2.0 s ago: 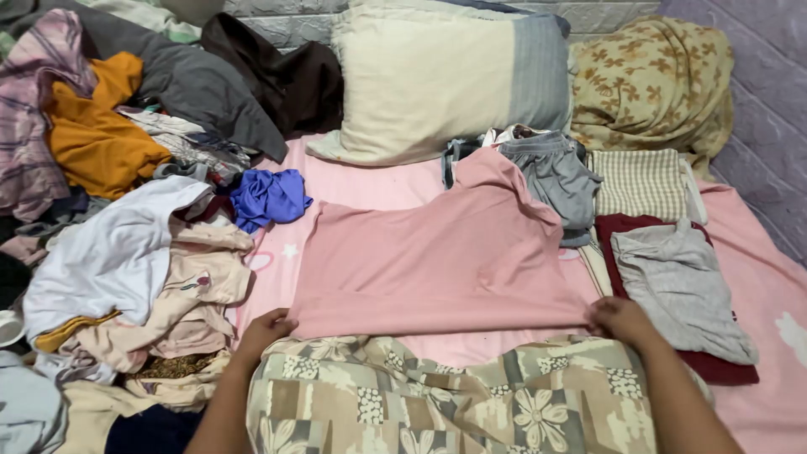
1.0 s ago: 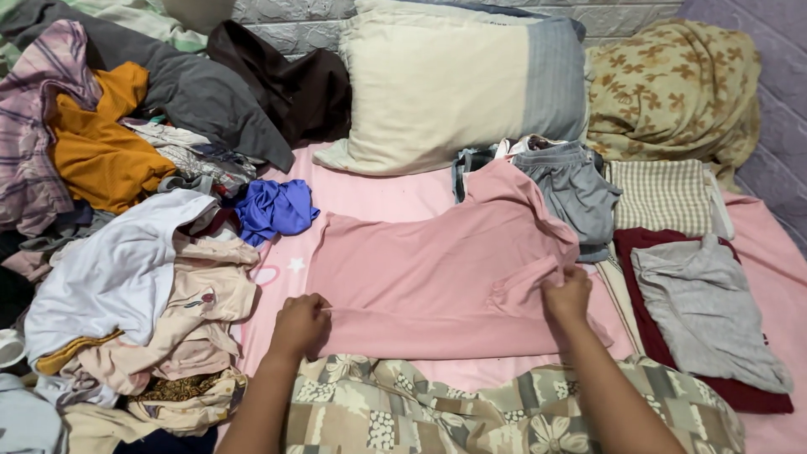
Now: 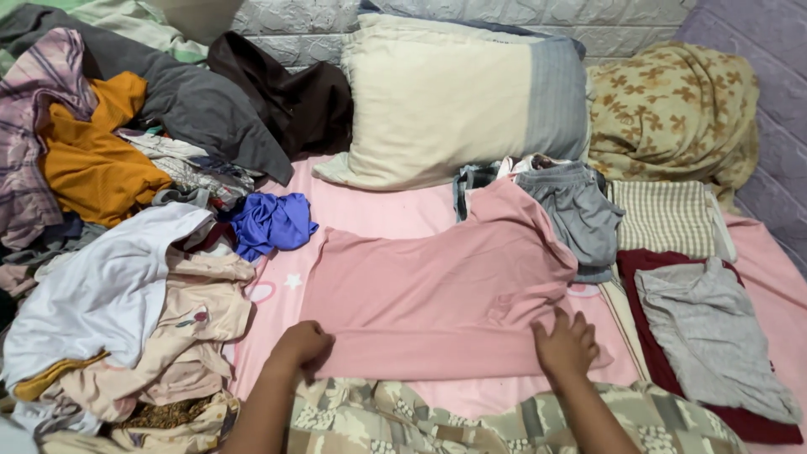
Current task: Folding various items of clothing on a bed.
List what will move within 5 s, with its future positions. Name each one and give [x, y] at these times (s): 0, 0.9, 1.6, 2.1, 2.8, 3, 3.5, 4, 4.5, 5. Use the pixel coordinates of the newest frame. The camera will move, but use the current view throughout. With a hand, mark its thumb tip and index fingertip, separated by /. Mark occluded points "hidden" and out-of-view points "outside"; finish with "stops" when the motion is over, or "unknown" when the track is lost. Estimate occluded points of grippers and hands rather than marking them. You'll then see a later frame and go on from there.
pink t-shirt: [444, 298] [447, 284] [468, 283] [473, 280] [479, 280] [467, 279] [460, 288] [441, 299] [437, 331] [441, 332]
left hand: [331, 338]/[324, 347] [326, 212]/[318, 216] [407, 208]/[404, 193] [523, 177]/[500, 197] [511, 163]/[515, 150] [465, 166]/[474, 156] [351, 227]/[350, 224] [310, 257]/[309, 244] [315, 338]/[308, 336] [319, 284]/[311, 287]
right hand: [532, 321]/[559, 303] [561, 204]/[571, 192] [511, 182]/[512, 169] [535, 197]/[548, 185] [574, 213]/[575, 210] [561, 193]/[567, 181] [512, 169]/[518, 163] [556, 232]/[547, 219] [560, 350]/[555, 339] [566, 275]/[570, 286]

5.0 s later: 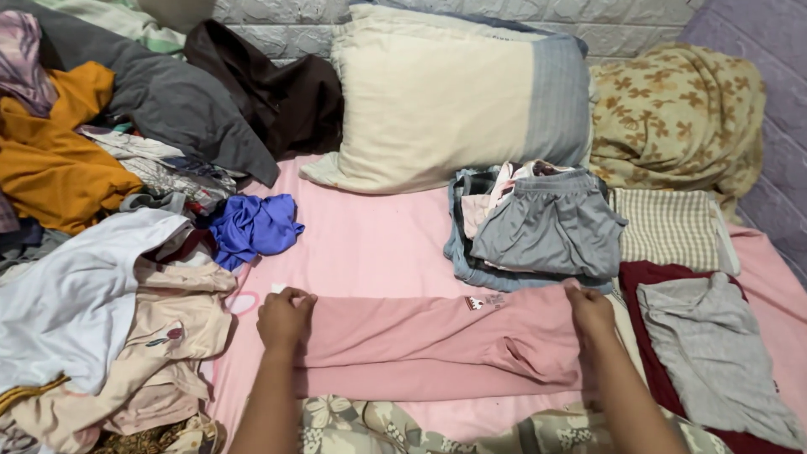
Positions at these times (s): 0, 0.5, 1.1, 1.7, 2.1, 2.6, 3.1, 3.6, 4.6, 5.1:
pink t-shirt: [439, 346] [441, 336] [446, 336] [436, 339] [429, 345] [448, 348] [482, 349] [503, 349] [501, 353] [476, 345]
left hand: [311, 297]/[303, 300] [303, 283]/[295, 289] [305, 276]/[292, 289] [312, 327]/[298, 326] [291, 319]/[276, 306] [348, 304]/[334, 273] [542, 372]/[542, 337] [487, 363]/[452, 315] [467, 363]/[455, 360] [487, 441]/[517, 418]
right hand: [568, 285]/[571, 296] [587, 268]/[596, 275] [595, 275]/[598, 290] [533, 377]/[513, 357] [538, 398]/[518, 368] [542, 345]/[534, 330] [540, 344]/[544, 325] [550, 345]/[562, 310] [517, 363]/[538, 347] [548, 340]/[529, 330]

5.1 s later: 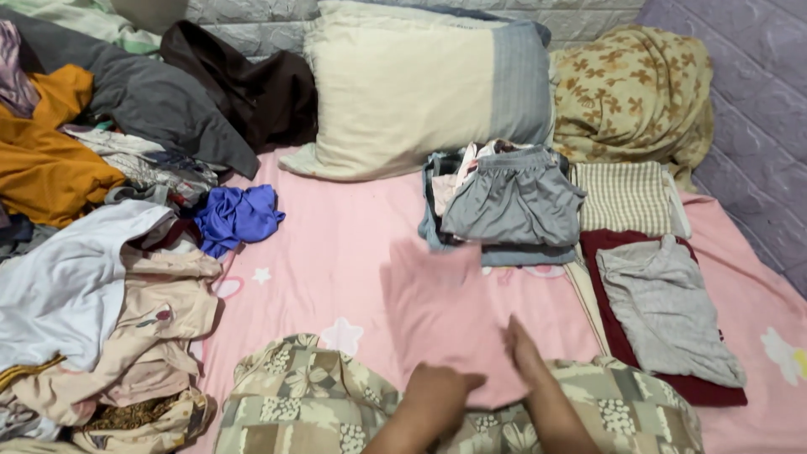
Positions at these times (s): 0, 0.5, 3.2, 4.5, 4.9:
pink t-shirt: [448, 322] [447, 359] hidden hidden [680, 310]
white t-shirt: [66, 281] [66, 281] [66, 281] [113, 129] [397, 99]
left hand: [453, 402]/[481, 381] [420, 347]/[388, 340] [211, 291]/[192, 283] outside outside
right hand: [517, 314]/[501, 308] [468, 341]/[480, 334] unknown

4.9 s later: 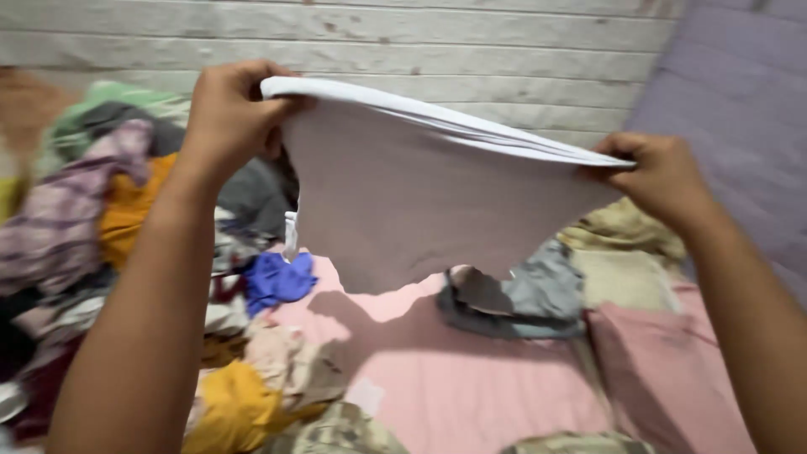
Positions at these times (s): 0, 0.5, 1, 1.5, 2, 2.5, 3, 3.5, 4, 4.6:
white t-shirt: [422, 183] [532, 248] [575, 297] [448, 419] [441, 413] [436, 413] [437, 414] [455, 355] stops
yellow garment: [240, 410] [240, 410] [240, 410] [240, 410] [242, 395] [175, 413] [201, 433] stops
pale peach garment with flower print: [293, 359] [293, 359] [293, 359] [293, 359] [289, 352] [192, 360] [219, 362] stops
left hand: [307, 98]/[300, 91] [442, 135]/[428, 144] [421, 189]/[428, 187] [344, 318]/[346, 311] [295, 391]/[294, 366] [219, 362]/[208, 363] [346, 344]/[337, 327] [348, 291]/[343, 274] [323, 359]/[319, 354] [336, 422]/[340, 410]
right hand: [605, 178]/[591, 162] [735, 186]/[729, 178] unknown

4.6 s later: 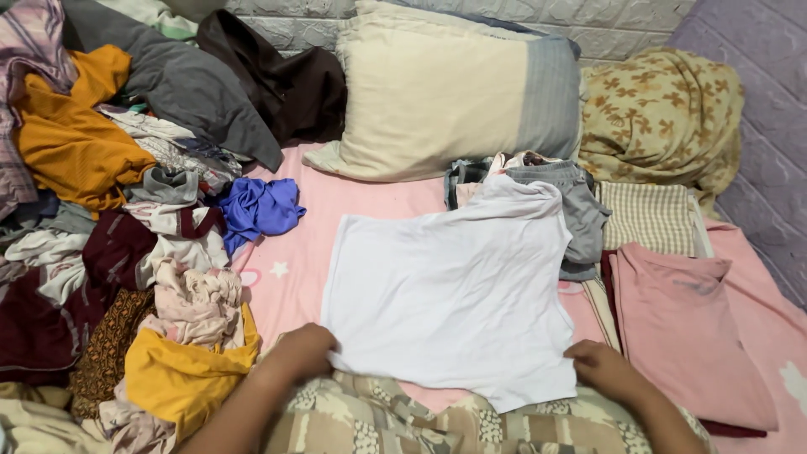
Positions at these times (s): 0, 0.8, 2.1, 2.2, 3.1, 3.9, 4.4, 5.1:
white t-shirt: [454, 296] [459, 260] [443, 309] [442, 305] [451, 308] [438, 329] stops
left hand: [329, 365]/[332, 353] [354, 282]/[355, 282] [324, 338]/[319, 308] [337, 337]/[337, 327] [352, 254]/[360, 247] [329, 301]/[335, 295] [340, 285]/[326, 267] [331, 272]/[314, 278]
right hand: [576, 365]/[566, 355] [563, 302]/[559, 304] [561, 377]/[573, 352] [542, 363]/[552, 332] [525, 235]/[549, 216] [546, 354]/[545, 343] [551, 294]/[570, 293] [538, 283]/[552, 279]

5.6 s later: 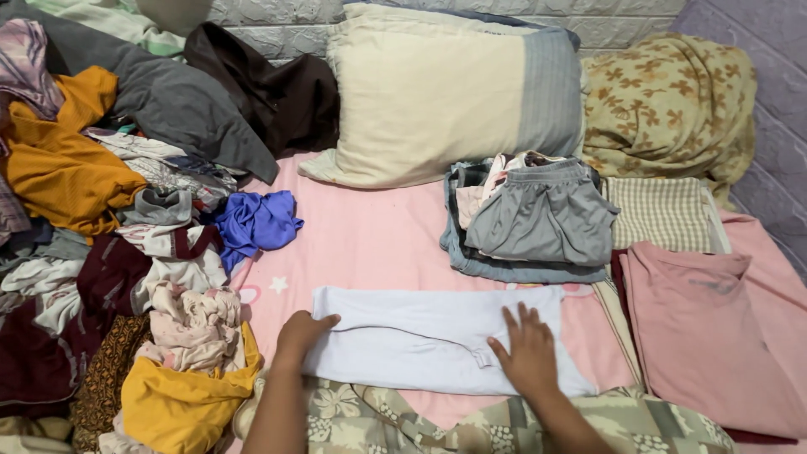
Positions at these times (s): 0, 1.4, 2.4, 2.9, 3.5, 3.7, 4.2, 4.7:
white t-shirt: [439, 340] [517, 349] [485, 356] [474, 387] [668, 334] [740, 343] [719, 330] [719, 333]
left hand: [339, 322]/[314, 329] [499, 353]/[479, 322] [526, 418]/[533, 404] [440, 382]/[414, 368] [632, 345]/[619, 304] [708, 345]/[691, 308] [738, 331]/[731, 283] [743, 335]/[726, 291]
right hand: [493, 337]/[511, 308] [577, 328]/[589, 313] [559, 324]/[524, 325] [504, 366]/[510, 362] [712, 331]/[753, 294] [788, 341]/outside [746, 333]/[776, 306] [741, 333]/[754, 309]

